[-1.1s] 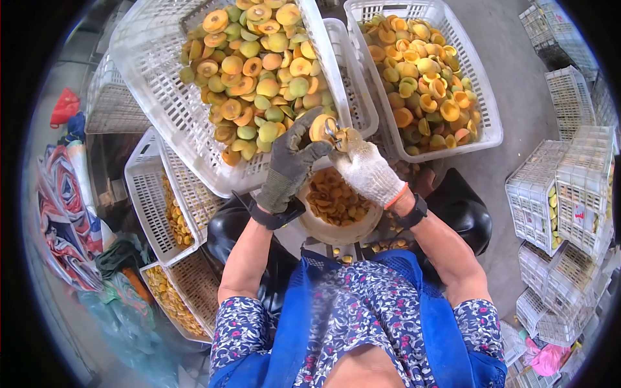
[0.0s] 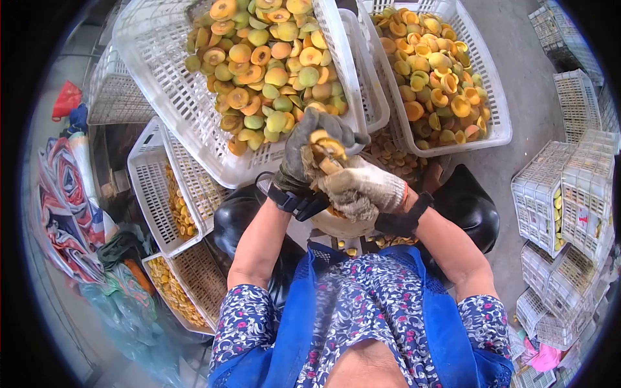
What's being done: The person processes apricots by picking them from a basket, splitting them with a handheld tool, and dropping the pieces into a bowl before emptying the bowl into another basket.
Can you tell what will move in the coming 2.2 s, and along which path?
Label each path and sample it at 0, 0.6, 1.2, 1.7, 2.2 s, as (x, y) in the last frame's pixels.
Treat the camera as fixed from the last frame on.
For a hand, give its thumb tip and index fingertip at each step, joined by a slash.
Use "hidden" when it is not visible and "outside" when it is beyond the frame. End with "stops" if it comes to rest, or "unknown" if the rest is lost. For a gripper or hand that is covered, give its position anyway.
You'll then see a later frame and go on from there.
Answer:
small metal pitting tool: (327, 163) (338, 181) (348, 119) (350, 121) (345, 142)
yellow-green apricot half: (328, 145) (406, 12) hidden hidden hidden
orange-yellow apricot half: hidden (319, 112) (324, 105) (341, 109) (342, 128)
left hand: (311, 109)/(335, 135) (314, 84)/(316, 71) (325, 108)/(322, 91) (343, 123)/(333, 98) (330, 115)/(343, 109)
right hand: (332, 180)/(323, 179) (350, 193)/(351, 188) (348, 143)/(350, 131) (357, 147)/(355, 143) (342, 154)/(342, 156)

